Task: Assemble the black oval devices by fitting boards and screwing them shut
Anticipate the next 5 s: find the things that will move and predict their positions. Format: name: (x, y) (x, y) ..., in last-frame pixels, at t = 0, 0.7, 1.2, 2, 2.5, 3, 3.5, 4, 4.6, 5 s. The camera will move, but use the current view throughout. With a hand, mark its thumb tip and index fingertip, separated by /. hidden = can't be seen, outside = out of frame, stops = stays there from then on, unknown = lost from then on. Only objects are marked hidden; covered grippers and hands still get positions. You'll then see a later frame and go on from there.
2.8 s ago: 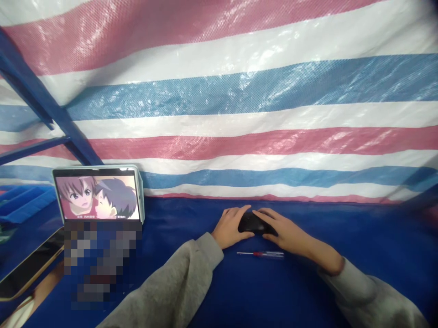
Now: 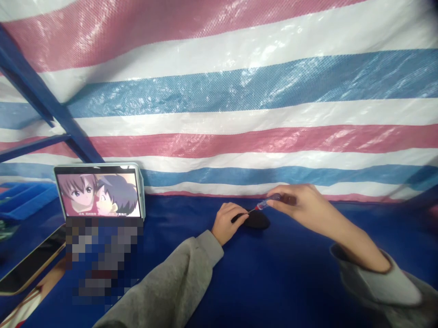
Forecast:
small screwdriver with clear and red handle: (261, 206) (261, 206) (261, 206) (261, 209) (258, 210) (264, 204) (273, 201) (273, 204) (276, 207) (276, 207)
left hand: (249, 214)/(250, 215) (251, 218)/(250, 211) (251, 217)/(246, 218) (252, 221)/(245, 221) (255, 225)/(246, 224) (256, 229)/(254, 211) (254, 228)/(257, 213) (255, 229)/(258, 214) stops
right hand: (268, 201)/(267, 203) (267, 202)/(267, 204) (269, 201)/(268, 204) (268, 203)/(266, 206) (261, 210)/(260, 209) (266, 199)/(267, 200) (274, 195)/(277, 200) (273, 200)/(276, 204) (279, 200)/(272, 201) (273, 194)/(268, 196)

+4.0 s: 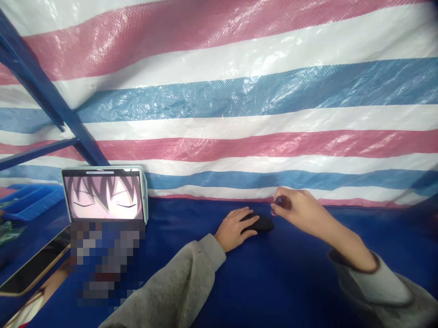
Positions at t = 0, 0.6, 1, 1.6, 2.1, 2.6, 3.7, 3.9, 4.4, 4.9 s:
right hand: (276, 204)/(279, 208) (282, 204)/(275, 206) (276, 198)/(271, 200) (273, 198)/(270, 194) (274, 200)/(276, 201) (277, 201)/(278, 205) (281, 202)/(268, 199) (272, 202)/(270, 204) (277, 199)/(272, 198) (281, 201)/(274, 204)

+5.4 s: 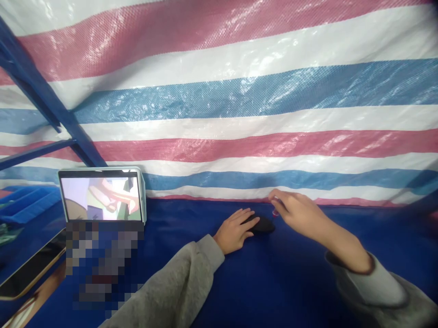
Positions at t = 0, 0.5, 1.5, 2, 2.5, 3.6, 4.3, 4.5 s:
right hand: (275, 200)/(271, 204) (272, 199)/(271, 202) (277, 204)/(271, 205) (276, 200)/(268, 191) (271, 199)/(269, 198) (278, 201)/(272, 203) (271, 203)/(273, 207) (274, 199)/(272, 203)

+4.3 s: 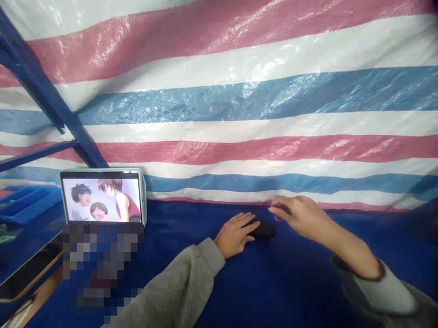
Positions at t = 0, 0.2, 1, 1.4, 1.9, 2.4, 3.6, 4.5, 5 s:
small screwdriver with clear and red handle: (278, 217) (278, 216) (277, 216) (278, 216) (277, 216) (278, 215) (273, 227) (252, 262) (252, 262)
left hand: (255, 238)/(261, 224) (256, 238)/(261, 224) (255, 238)/(260, 223) (255, 237)/(260, 223) (255, 238)/(260, 223) (255, 237)/(260, 223) (249, 235)/(257, 219) (247, 223)/(252, 217) (244, 226)/(250, 224)
right hand: (272, 206)/(274, 211) (275, 203)/(274, 207) (272, 206)/(273, 208) (273, 204)/(273, 207) (276, 205)/(273, 207) (273, 203)/(273, 207) (277, 218)/(275, 226) (260, 234)/(257, 222) (259, 234)/(256, 222)

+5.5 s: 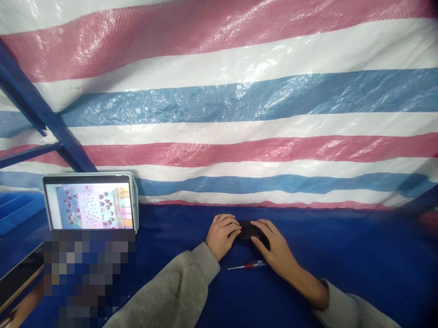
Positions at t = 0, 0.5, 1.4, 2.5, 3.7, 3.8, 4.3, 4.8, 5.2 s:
small screwdriver with clear and red handle: (248, 265) (248, 265) (248, 265) (248, 265) (248, 265) (248, 265) (256, 259) (267, 213) (267, 216)
left hand: (241, 229)/(244, 231) (242, 231)/(246, 232) (241, 228)/(243, 230) (243, 229)/(246, 226) (254, 246)/(253, 221) (253, 245)/(254, 222) (250, 237)/(251, 221) (251, 239)/(254, 223) (252, 240)/(254, 224)
right hand: (255, 237)/(252, 224) (255, 236)/(251, 224) (255, 236)/(251, 224) (255, 236)/(252, 224) (258, 228)/(255, 223) (262, 227)/(259, 223) (268, 254)/(264, 257) (267, 205)/(266, 212) (267, 207)/(266, 214)

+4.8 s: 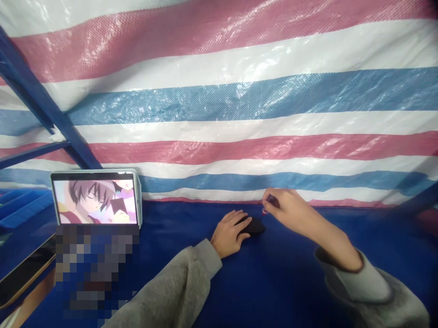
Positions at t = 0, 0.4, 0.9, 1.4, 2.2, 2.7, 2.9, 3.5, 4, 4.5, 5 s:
small screwdriver with clear and red handle: (266, 209) (266, 211) (265, 213) stops
right hand: (266, 201)/(265, 208) (266, 204)/(265, 210) (264, 203)/(265, 211) (262, 203)/(261, 213) (272, 209)/(253, 198) (268, 210)/(255, 206) (267, 208)/(255, 205) (270, 209)/(257, 205) (272, 207)/(259, 202) (270, 207)/(256, 203) (264, 203)/(256, 203)

